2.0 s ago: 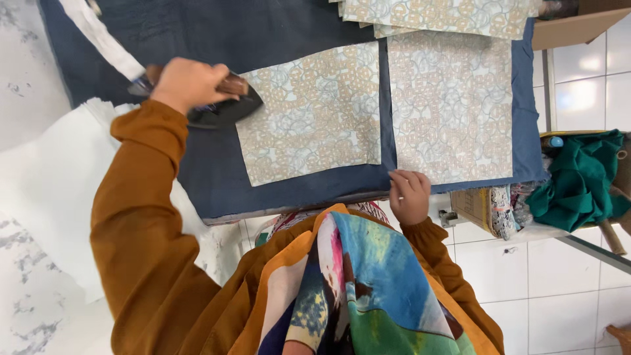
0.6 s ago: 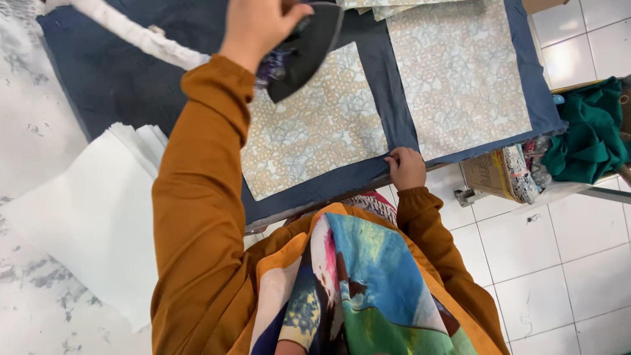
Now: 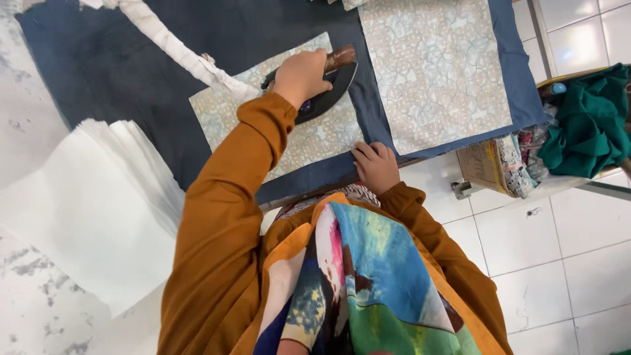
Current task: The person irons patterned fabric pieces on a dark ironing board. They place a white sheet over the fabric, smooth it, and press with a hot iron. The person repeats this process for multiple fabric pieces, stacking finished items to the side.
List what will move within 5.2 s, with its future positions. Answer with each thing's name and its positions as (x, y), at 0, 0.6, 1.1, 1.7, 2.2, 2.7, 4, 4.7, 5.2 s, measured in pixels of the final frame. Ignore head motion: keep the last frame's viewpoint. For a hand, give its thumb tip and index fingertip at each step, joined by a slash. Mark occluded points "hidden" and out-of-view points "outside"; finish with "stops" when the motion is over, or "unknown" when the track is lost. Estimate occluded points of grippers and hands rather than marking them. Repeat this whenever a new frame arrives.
black iron with wooden handle: (317, 87) (333, 136) (252, 158) (286, 91) (332, 94) (331, 87) (156, 44) stops
beige patterned fabric piece: (276, 108) (276, 108) (276, 108) (276, 108) (276, 108) (276, 108) (276, 108) (286, 127) (336, 6)
left hand: (328, 92)/(318, 72) (340, 160)/(340, 139) (267, 176)/(253, 151) (295, 121)/(286, 85) (340, 116)/(340, 92) (329, 119)/(333, 84) (249, 145)/(213, 136) (253, 162)/(235, 144) unknown
right hand: (357, 166)/(354, 152) (413, 149)/(413, 137) (362, 157)/(357, 145) (407, 146)/(405, 136) (347, 156)/(351, 138) (364, 153)/(361, 138) (351, 155)/(347, 142) (333, 170)/(348, 136) (357, 183)/(356, 163)

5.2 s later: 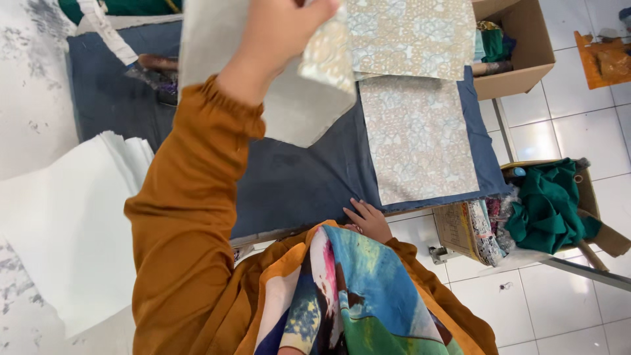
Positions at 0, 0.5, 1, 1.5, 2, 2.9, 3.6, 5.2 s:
beige patterned fabric piece: (342, 77) outside (393, 12) stops
white padding sheet: (69, 227) (69, 227) (69, 227) (69, 227) (105, 257) (71, 287) (227, 173) (282, 272)
right hand: (348, 226)/(348, 206) (414, 202)/(419, 187) (429, 148)/(428, 141) (272, 279)/(303, 310) (246, 322)/(275, 350) (257, 217)/(238, 186) (347, 87)/(339, 81) unknown

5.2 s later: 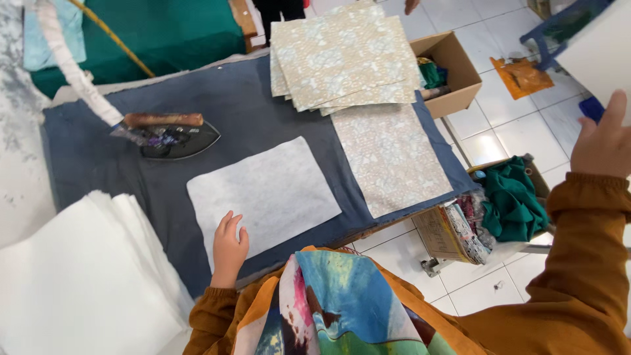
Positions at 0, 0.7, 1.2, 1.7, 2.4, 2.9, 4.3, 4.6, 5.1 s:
thin translucent adhesive sheet: (601, 54) (612, 97) (618, 79) (386, 105) (303, 218) (278, 204) (264, 185) (264, 183) (262, 180)
left hand: (243, 227)/(241, 216) (530, 126)/(571, 99) (596, 0)/(578, 18) (292, 75)/(303, 59) (290, 207)/(289, 200) (207, 210)/(214, 210) (214, 222)/(208, 225) (223, 232)/(215, 232) (223, 225)/(206, 225)

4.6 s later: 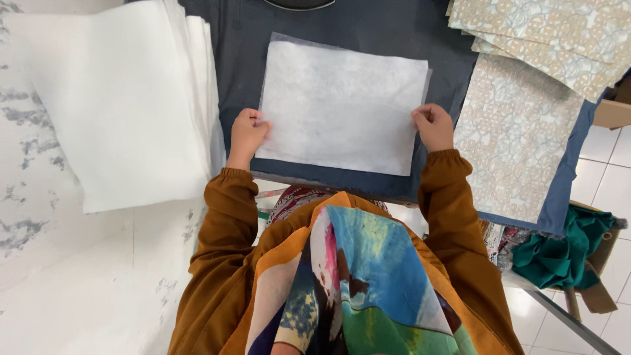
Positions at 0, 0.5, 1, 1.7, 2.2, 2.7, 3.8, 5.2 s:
left hand: (269, 123)/(262, 117) (273, 115)/(256, 103) (272, 53)/(258, 44) (276, 42)/(259, 36) (294, 56)/(291, 40) (296, 75)/(281, 44) (304, 92)/(291, 63) (334, 128)/(333, 99)
right hand: (412, 113)/(414, 114) (414, 98)/(426, 96) (422, 76)/(435, 71) (419, 66)/(436, 63) (398, 78)/(407, 60) (390, 94)/(412, 61) (407, 107)/(423, 81) (556, 129)/(560, 128)

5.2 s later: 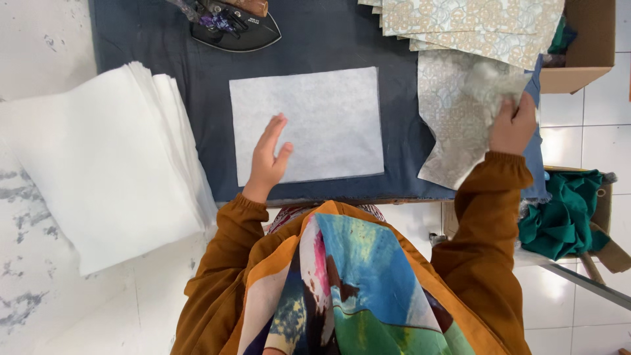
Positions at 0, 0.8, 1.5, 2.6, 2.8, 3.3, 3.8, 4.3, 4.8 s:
beige patterned fabric piece: (468, 113) (343, 176) (306, 123) (306, 130) (306, 115) (310, 121) stops
left hand: (294, 142)/(288, 116) (247, 168)/(254, 164) (224, 92)/(230, 85) (228, 114)/(225, 111) (233, 104)/(230, 102) (234, 89)/(232, 94) stops
right hand: (504, 100)/(507, 98) (442, 170)/(436, 157) (371, 87)/(370, 82) (381, 99)/(383, 96) (377, 85)/(385, 85) (374, 79)/(382, 81) (380, 76)/(383, 77) stops

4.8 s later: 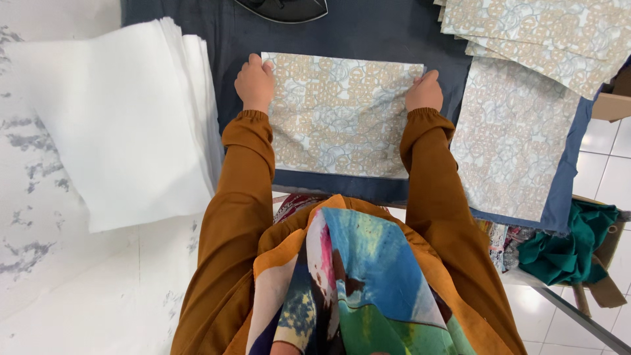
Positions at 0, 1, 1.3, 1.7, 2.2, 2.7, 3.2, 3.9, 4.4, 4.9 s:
left hand: (267, 62)/(259, 66) (264, 155)/(257, 158) (263, 158)/(256, 162) (262, 162)/(255, 159) (298, 88)/(284, 62) (298, 94)/(283, 65) (343, 192)/(346, 163) (347, 125)/(341, 93) (282, 78)/(262, 51) (263, 118)/(250, 112)
right hand: (418, 76)/(424, 81) (405, 165)/(424, 153) (407, 168)/(425, 156) (406, 170)/(427, 154) (379, 104)/(401, 75) (376, 106)/(396, 76) (311, 107)/(305, 80) (384, 116)/(401, 86) (386, 117)/(402, 90) (412, 127)/(421, 128)

